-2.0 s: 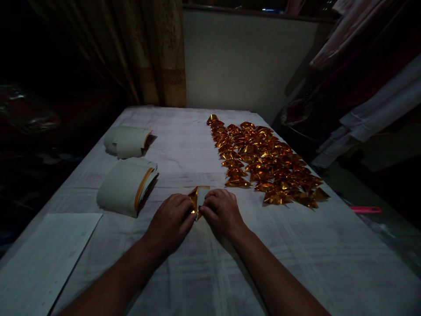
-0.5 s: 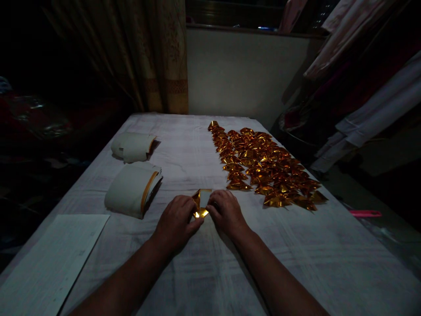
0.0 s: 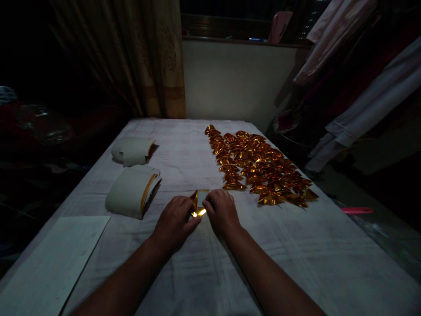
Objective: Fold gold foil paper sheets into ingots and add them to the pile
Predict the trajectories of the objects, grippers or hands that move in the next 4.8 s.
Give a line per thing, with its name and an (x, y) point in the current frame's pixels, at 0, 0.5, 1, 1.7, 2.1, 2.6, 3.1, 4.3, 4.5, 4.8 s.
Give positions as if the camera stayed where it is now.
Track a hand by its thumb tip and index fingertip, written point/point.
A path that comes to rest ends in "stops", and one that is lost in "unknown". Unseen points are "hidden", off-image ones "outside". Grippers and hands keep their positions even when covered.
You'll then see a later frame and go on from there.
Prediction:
left hand: (198, 216)/(195, 214) (188, 214)/(194, 214) (187, 213)/(191, 214) (199, 222)/(204, 218) (199, 222)/(201, 219) (198, 222)/(206, 214) (201, 221)/(206, 215) (196, 222)/(205, 218) stops
right hand: (206, 201)/(206, 203) (219, 202)/(209, 194) (211, 209)/(204, 206) (208, 215)/(205, 213) (205, 210)/(205, 208) (207, 207)/(206, 206) (206, 209)/(204, 208) (210, 205)/(209, 205) stops

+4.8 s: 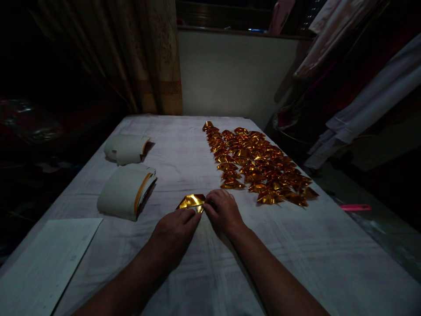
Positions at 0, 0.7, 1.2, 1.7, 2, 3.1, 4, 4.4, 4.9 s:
gold foil paper ingot: (193, 203) (193, 202) (194, 203) (193, 204) (192, 205) (186, 209) (187, 208) stops
left hand: (193, 223)/(204, 215) (191, 225)/(202, 214) (192, 224)/(201, 215) (192, 223)/(200, 216) (189, 219)/(195, 220) (179, 218)/(187, 214) (182, 217)/(184, 213) (183, 212)/(182, 211) (181, 208)/(177, 213)
right hand: (206, 203)/(206, 205) (202, 205)/(206, 204) (208, 200)/(206, 200) (202, 212)/(196, 205) (202, 214)/(197, 204) (193, 225)/(187, 217) (192, 218)/(189, 212) (195, 217)/(189, 212) (198, 207)/(196, 208)

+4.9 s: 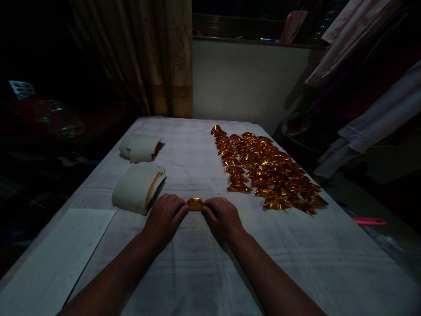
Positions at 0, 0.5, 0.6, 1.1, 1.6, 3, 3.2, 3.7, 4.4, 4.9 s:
left hand: (188, 206)/(184, 211) (186, 204)/(182, 208) (185, 204)/(184, 204) (187, 207)/(194, 200) (181, 213)/(191, 203) (189, 220)/(193, 202) (188, 221)/(192, 203) (180, 218)/(187, 203) (185, 206)/(184, 208) (190, 205)/(186, 208)
right hand: (204, 207)/(202, 208) (204, 203)/(205, 206) (205, 203)/(205, 206) (193, 217)/(192, 199) (195, 216)/(200, 197) (197, 214)/(203, 196) (198, 214)/(203, 194) (197, 216)/(200, 198) (206, 211)/(201, 203) (211, 204)/(211, 201)

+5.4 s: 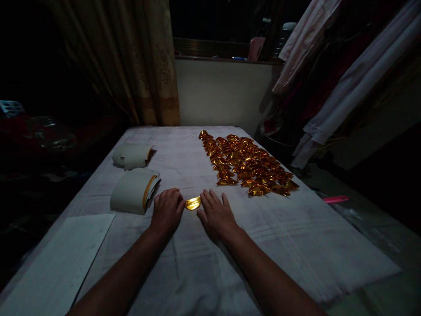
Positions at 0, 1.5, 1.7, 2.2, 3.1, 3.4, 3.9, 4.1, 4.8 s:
gold foil paper ingot: (193, 203) (191, 194) (193, 191) (192, 193) stops
left hand: (183, 201)/(183, 201) (190, 199)/(185, 201) (189, 195)/(184, 198) (183, 193)/(184, 194) (183, 194)/(181, 201) (182, 194)/(181, 200) (183, 197)/(182, 202) (182, 193)/(181, 199) (182, 192)/(181, 197)
right hand: (198, 210)/(199, 195) (198, 187)/(199, 185) (200, 188)/(198, 188) (200, 193)/(197, 192) (202, 194)/(196, 194) (201, 195)/(196, 195) (199, 194)/(193, 196) (199, 194)/(193, 195) (202, 194)/(200, 194)

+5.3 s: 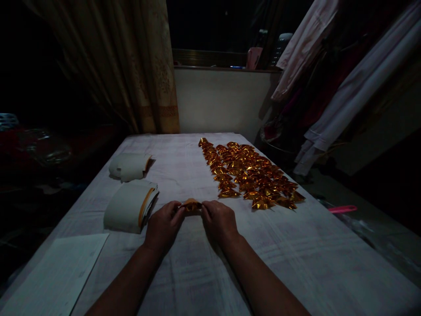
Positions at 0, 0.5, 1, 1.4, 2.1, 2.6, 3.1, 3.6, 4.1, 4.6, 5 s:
gold foil paper ingot: (192, 206) (194, 188) (192, 144) (192, 142) stops
left hand: (182, 208)/(182, 206) (184, 205)/(184, 194) (175, 190)/(177, 183) (174, 192)/(176, 185) (175, 193)/(177, 185) (175, 192)/(178, 184) (175, 192)/(179, 185) (175, 191)/(179, 185) (175, 192)/(179, 185) (176, 191)/(181, 184) (182, 194)/(188, 188)
right hand: (204, 208)/(201, 208) (206, 191)/(205, 194) (199, 143)/(203, 145) (200, 141)/(200, 142) unknown

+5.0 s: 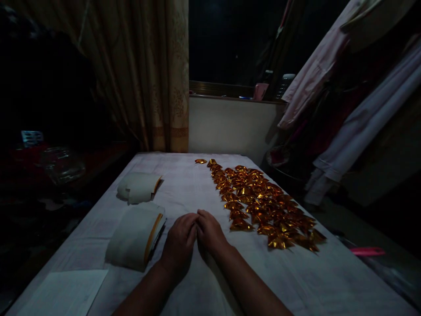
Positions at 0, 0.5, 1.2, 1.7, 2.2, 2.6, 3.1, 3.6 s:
gray-backed gold foil sheet: (134, 235) (144, 224) (147, 227) (152, 220) (197, 229) (182, 240) (184, 240) (197, 240)
left hand: (194, 225)/(200, 218) (150, 230)/(137, 216) (148, 240)/(145, 219) (162, 227)/(162, 201) (201, 238)/(185, 204) (185, 241)/(174, 213) (175, 236)/(175, 223) (196, 266)/(195, 246)
right hand: (199, 226)/(192, 216) (207, 246)/(200, 236) (206, 248)/(199, 239) (207, 242)/(202, 231) (211, 236)/(211, 216) (209, 243)/(206, 225) (192, 270)/(187, 261) (208, 252)/(205, 255)

